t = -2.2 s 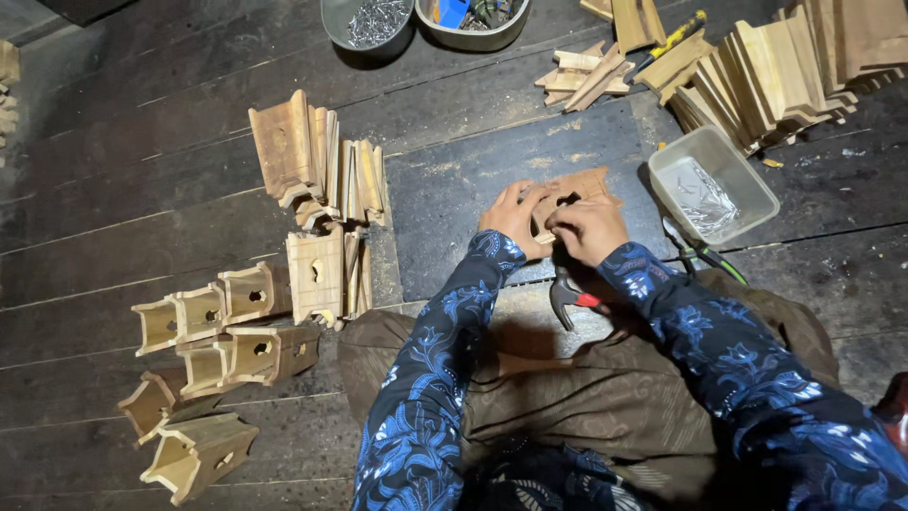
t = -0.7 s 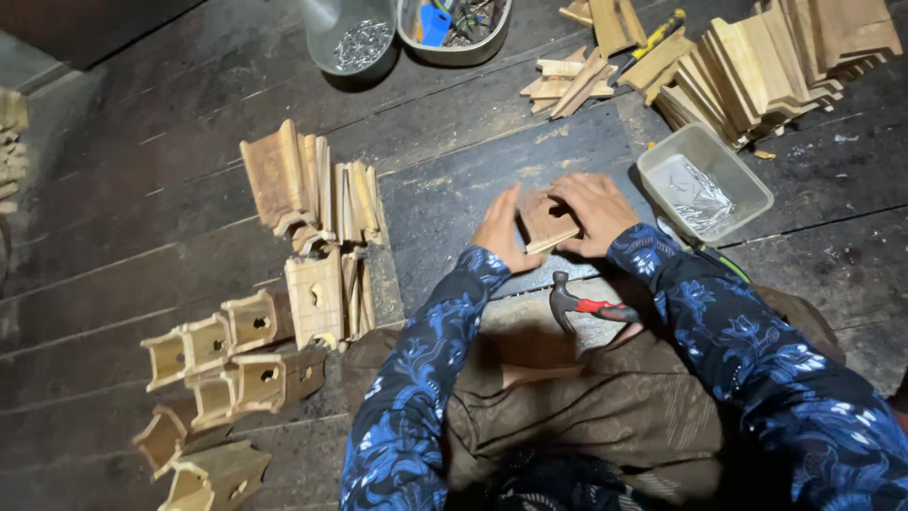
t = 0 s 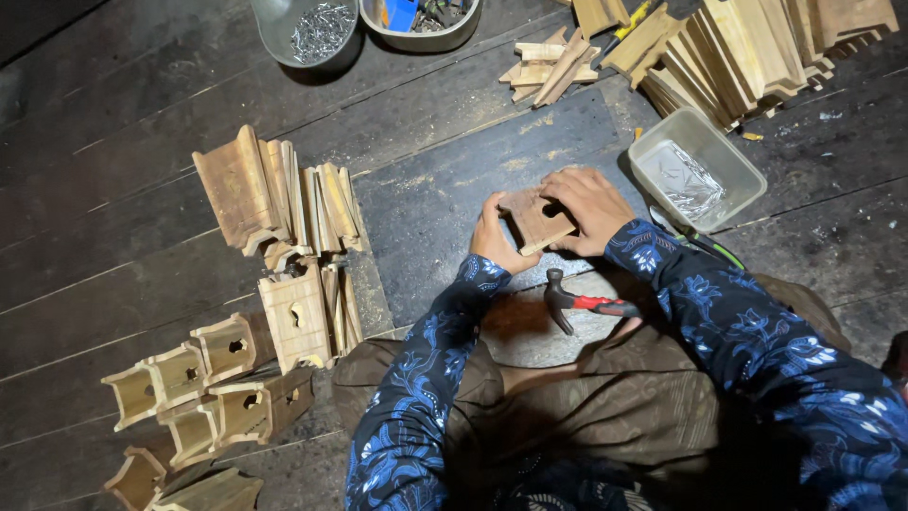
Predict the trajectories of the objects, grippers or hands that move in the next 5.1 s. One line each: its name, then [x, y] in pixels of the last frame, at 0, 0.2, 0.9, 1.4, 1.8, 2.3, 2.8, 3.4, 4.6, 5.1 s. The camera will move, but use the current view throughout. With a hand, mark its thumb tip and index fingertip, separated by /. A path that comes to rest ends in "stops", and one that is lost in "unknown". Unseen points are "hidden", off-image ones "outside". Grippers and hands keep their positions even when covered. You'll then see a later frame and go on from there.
claw hammer with red and black handle: [577, 301] [577, 301] [576, 275] [574, 257] [580, 249] [566, 253] [580, 254] [564, 259] [607, 269] [611, 293]
left hand: [538, 255]/[502, 193] [538, 255]/[503, 193] [534, 255]/[493, 201] [538, 255]/[493, 205] [539, 256]/[490, 206] [538, 252]/[488, 205] [535, 251]/[486, 206] [530, 248]/[487, 206] [549, 260]/[489, 189] [536, 250]/[527, 185]
right hand: [549, 250]/[542, 194] [548, 253]/[542, 194] [600, 307]/[602, 285] [574, 279]/[572, 246] [578, 272]/[580, 243] [568, 273]/[566, 244] [579, 277]/[577, 268] [569, 275]/[571, 254] [617, 289]/[607, 257] [681, 186]/[684, 171]

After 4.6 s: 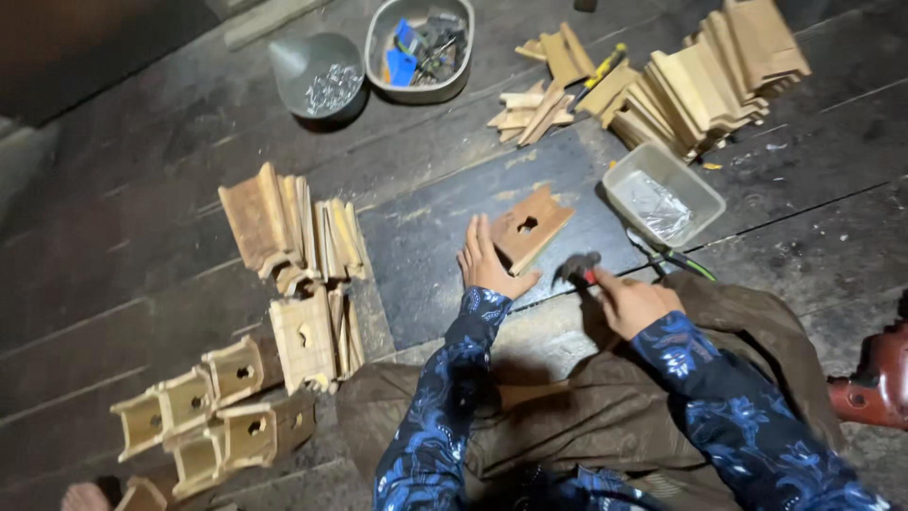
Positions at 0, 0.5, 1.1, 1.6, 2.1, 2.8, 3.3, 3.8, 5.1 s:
claw hammer with red and black handle: [590, 277] [595, 295] [595, 295] [595, 295] [595, 295] [595, 295] [595, 295] [576, 291] [568, 264]
small steel nail: hidden hidden hidden [654, 188] [567, 223] [531, 241] hidden hidden hidden
left hand: [539, 276]/[483, 215] [528, 270]/[517, 212] [535, 269]/[521, 212] [537, 269]/[518, 212] [540, 267]/[520, 211] [539, 266]/[521, 211] [531, 261]/[522, 210] [538, 264]/[517, 210] [531, 266]/[513, 211]
right hand: [604, 302]/[593, 274] [654, 209]/[656, 197] [654, 200]/[656, 201] [660, 187]/[661, 184] [583, 219]/[569, 218] [546, 253]/[534, 240] [545, 259]/[531, 250] [579, 306]/[575, 263] [575, 281]/[573, 276]

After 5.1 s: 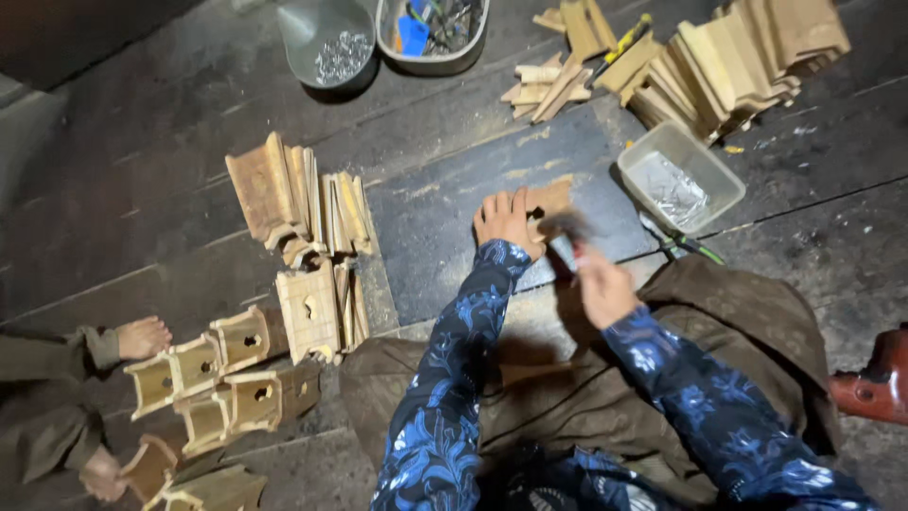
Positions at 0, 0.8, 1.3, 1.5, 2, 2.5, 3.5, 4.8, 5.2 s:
wooden box with keyhole cutouts: [536, 212] [534, 216] [537, 213] [536, 213] [535, 214] [537, 210] [523, 227] [522, 217] [519, 216]
claw hammer with red and black handle: [575, 246] [584, 240] [569, 250] [593, 236] [581, 235] [575, 249] [586, 267] stops
small steel nail: hidden hidden hidden hidden hidden hidden hidden [620, 176] [587, 192]
right hand: [581, 264]/[580, 258] [589, 257]/[583, 239] [575, 259]/[570, 249] [601, 256]/[596, 236] [587, 252]/[586, 232] [580, 254]/[577, 244] [665, 201]/[669, 188] [612, 189]/[610, 172] [583, 192]/[582, 183]

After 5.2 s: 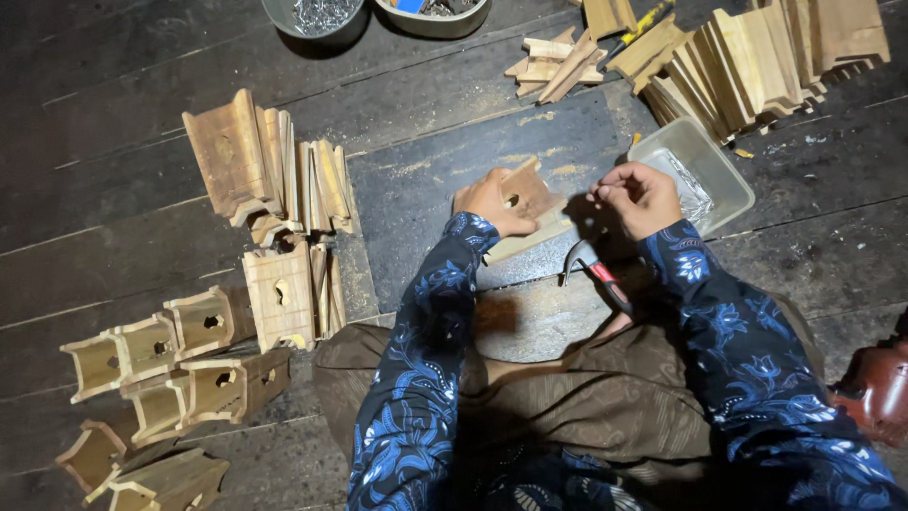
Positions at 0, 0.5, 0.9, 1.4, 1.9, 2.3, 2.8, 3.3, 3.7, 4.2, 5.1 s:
wooden box with keyhole cutouts: [521, 207] [530, 216] [530, 217] [532, 217] [535, 215] [537, 214] [537, 216] stops
claw hammer with red and black handle: [597, 271] [597, 271] [597, 271] [595, 265] [594, 261] [592, 257] [641, 231] [589, 246] [589, 245] [600, 246] [589, 247]
small steel nail: [599, 189] [563, 215] [541, 218] [537, 223] [533, 227] hidden hidden hidden hidden hidden hidden
left hand: [536, 229]/[510, 175] [549, 244]/[525, 190] [552, 245]/[524, 191] [548, 244]/[526, 191] [535, 241]/[529, 185] [553, 247]/[528, 185] [553, 245]/[527, 189] [544, 247]/[526, 190] [546, 247]/[525, 190] [528, 234]/[524, 188] [526, 234]/[524, 191]
right hand: [595, 189]/[595, 179] [579, 213]/[570, 213] [562, 236]/[548, 213] [565, 248]/[554, 228] [554, 236]/[550, 233] [593, 279]/[610, 244] [640, 263]/[645, 222] [590, 277]/[588, 245] [587, 276]/[587, 247] [591, 279]/[595, 260] [589, 282]/[587, 257]

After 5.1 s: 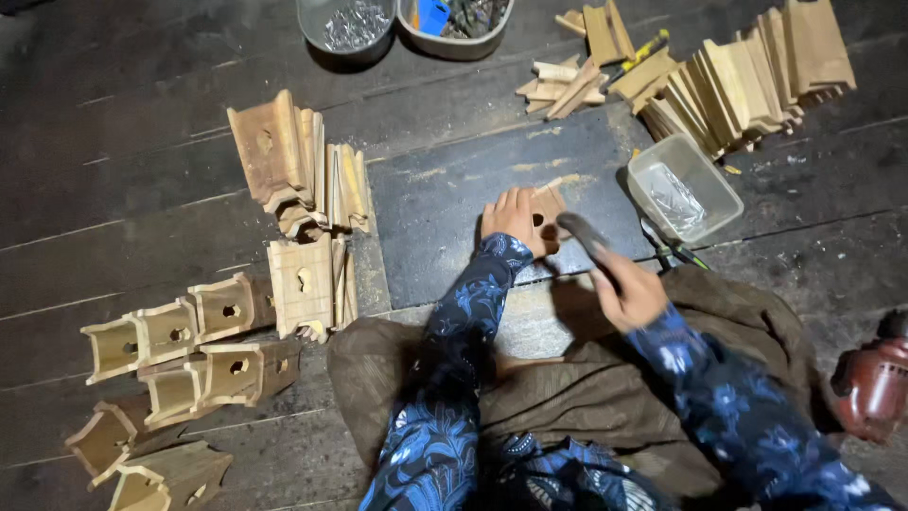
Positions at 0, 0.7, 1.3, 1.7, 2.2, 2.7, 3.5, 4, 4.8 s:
claw hammer with red and black handle: [592, 247] [597, 260] [606, 299] stops
small steel nail: hidden hidden hidden hidden hidden hidden [688, 185] [573, 217] [546, 239]
left hand: [535, 233]/[533, 193] [545, 254]/[528, 192] [522, 233]/[495, 194] [551, 252]/[527, 197] stops
right hand: [593, 274]/[591, 251] [601, 284]/[604, 263] [624, 284]/[631, 267] [672, 209]/[679, 202] [670, 204]/[672, 191] [666, 206]/[666, 202] [691, 187]/[692, 179] [581, 213]/[582, 214] [552, 242]/[555, 241]

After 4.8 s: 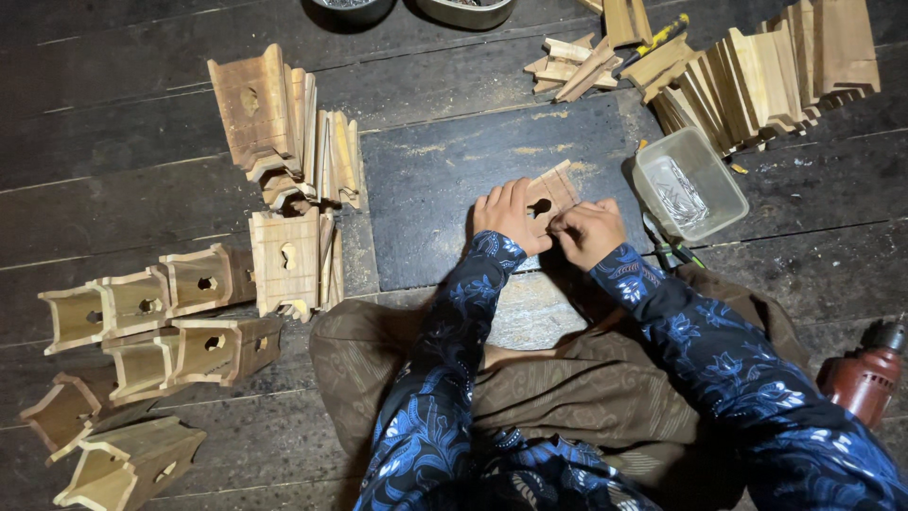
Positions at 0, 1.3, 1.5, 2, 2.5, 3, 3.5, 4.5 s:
claw hammer with red and black handle: [608, 291] [608, 291] [590, 290] [610, 264] [565, 232] [569, 236] [580, 236] [572, 247]
left hand: [548, 239]/[528, 183] [550, 239]/[530, 179] [550, 232]/[532, 176] [550, 239]/[531, 176] [539, 236]/[529, 176] [538, 239]/[528, 178] [527, 222]/[522, 173] [527, 218]/[524, 183]
right hand: [555, 234]/[559, 232] [591, 288]/[587, 227] [610, 286]/[603, 258] [616, 268]/[618, 261] [577, 262]/[574, 230] [575, 265]/[580, 237] [581, 270]/[590, 252] [572, 277]/[573, 250]

